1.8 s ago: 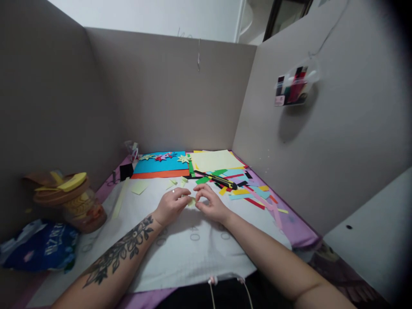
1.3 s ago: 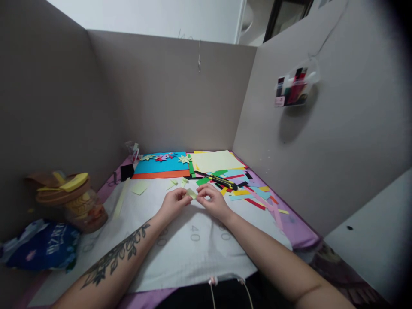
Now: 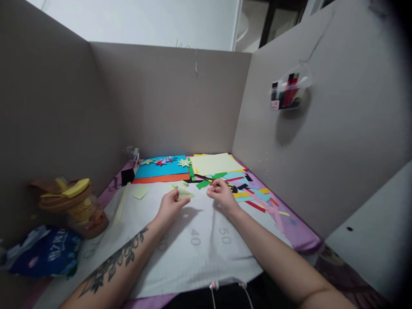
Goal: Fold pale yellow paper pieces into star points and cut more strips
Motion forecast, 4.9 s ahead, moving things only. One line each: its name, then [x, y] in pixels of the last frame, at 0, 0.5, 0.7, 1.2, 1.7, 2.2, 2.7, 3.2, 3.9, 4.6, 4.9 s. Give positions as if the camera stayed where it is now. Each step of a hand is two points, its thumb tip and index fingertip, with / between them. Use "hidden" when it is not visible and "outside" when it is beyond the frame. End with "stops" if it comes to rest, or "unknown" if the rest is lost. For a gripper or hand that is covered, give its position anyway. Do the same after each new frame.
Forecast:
pale yellow folded paper star point: [185, 195] [191, 200] [191, 200] [193, 204] [193, 199] [200, 199] [198, 198] [198, 202] [196, 200] [200, 201] [196, 202]
left hand: [192, 199]/[187, 200] [196, 206]/[191, 205] [196, 206]/[188, 206] [193, 204]/[192, 203] [191, 201]/[191, 198] [194, 202]/[194, 204] [191, 201]/[191, 202] [196, 205]/[193, 206] [190, 202]/[194, 202] stops
right hand: [206, 193]/[212, 188] [197, 202]/[195, 203] [198, 201]/[196, 203] [195, 205]/[195, 199] [195, 205]/[195, 198] [195, 203]/[201, 200] [195, 204]/[198, 201] [200, 202]/[199, 203] [198, 202]/[200, 200] [194, 203]/[197, 204] [198, 197]/[200, 198]

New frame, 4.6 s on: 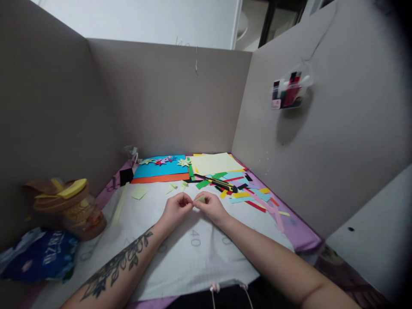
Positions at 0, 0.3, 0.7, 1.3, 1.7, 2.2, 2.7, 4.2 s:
pale yellow folded paper star point: [201, 201] [197, 202] [196, 197] [196, 198] [193, 200] stops

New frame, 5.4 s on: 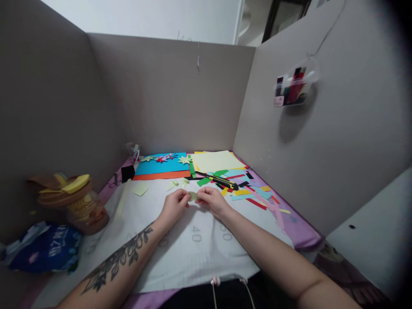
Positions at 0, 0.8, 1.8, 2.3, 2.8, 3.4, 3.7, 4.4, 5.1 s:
pale yellow folded paper star point: [192, 197] [196, 202] [196, 203] [194, 205] [194, 204] [194, 203] [187, 197] [191, 203] [179, 185]
left hand: [190, 195]/[190, 200] [196, 200]/[196, 205] [196, 199]/[193, 204] [193, 199]/[194, 202] [193, 199]/[193, 202] [193, 198]/[191, 202] [186, 193]/[183, 195] [190, 203]/[188, 194] [143, 183]/[148, 183]
right hand: [197, 193]/[198, 196] [198, 199]/[198, 201] [200, 202]/[196, 202] [196, 201]/[192, 204] [196, 200]/[196, 204] [196, 200]/[197, 203] [200, 196]/[201, 199] [195, 202]/[197, 194] [182, 184]/[183, 179]

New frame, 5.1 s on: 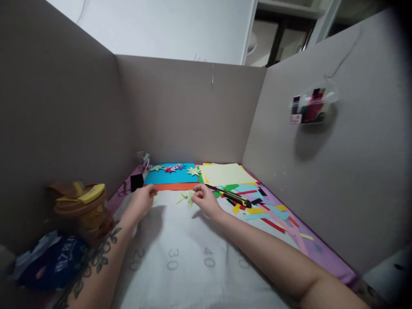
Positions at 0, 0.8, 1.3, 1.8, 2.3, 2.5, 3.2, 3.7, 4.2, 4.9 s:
pale yellow folded paper star point: [191, 197] [173, 195] stops
pale yellow paper square: [154, 199] [179, 200] [199, 200] [199, 203] [199, 212] stops
right hand: [194, 197]/[194, 191] [175, 188]/[174, 188] [203, 206]/[205, 197] [209, 209]/[201, 203] [206, 211]/[203, 212] [205, 209]/[207, 211] [205, 208]/[208, 211] [205, 207]/[209, 211] [205, 208]/[210, 212] [205, 208]/[210, 205]

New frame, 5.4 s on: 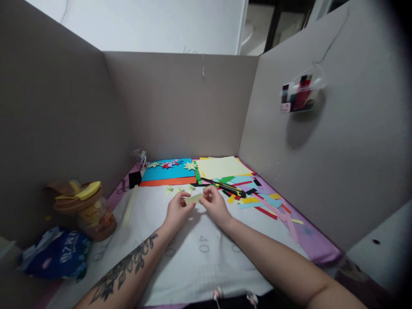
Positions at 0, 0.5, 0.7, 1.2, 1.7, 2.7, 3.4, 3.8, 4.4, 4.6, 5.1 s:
pale yellow paper square: [194, 199] [196, 197] [195, 196] [192, 194] [198, 198] [194, 206] stops
left hand: [195, 203]/[190, 197] [197, 205]/[192, 206] [195, 203]/[191, 209] [191, 202]/[187, 209] [192, 205]/[191, 210] [185, 207]/[187, 203] [191, 220]/[198, 221] [193, 221]/[198, 223] [192, 220]/[199, 221] [192, 220]/[200, 220] [194, 222]/[196, 225]
right hand: [200, 199]/[204, 194] [203, 196]/[207, 191] [200, 199]/[204, 190] [216, 186]/[222, 181] [205, 200]/[205, 195] [203, 210]/[202, 216] [205, 209]/[205, 212] [203, 205]/[203, 209] [201, 204]/[202, 208] [201, 205]/[202, 208] [204, 202]/[204, 205]

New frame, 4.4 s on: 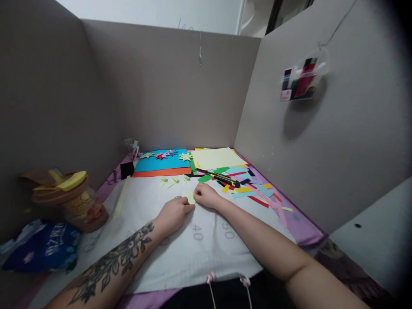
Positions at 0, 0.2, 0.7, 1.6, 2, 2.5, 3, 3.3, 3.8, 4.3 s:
left hand: [187, 210]/[193, 211] [186, 210]/[194, 210] [188, 212]/[190, 215] [187, 212]/[191, 212] [187, 213]/[192, 213] [187, 204]/[189, 206] [187, 202]/[189, 204] [186, 199]/[187, 203] stops
right hand: [196, 195]/[197, 199] [196, 195]/[196, 199] [198, 192]/[198, 195] [195, 198]/[195, 194] [205, 195]/[198, 194] [202, 206]/[192, 208] stops

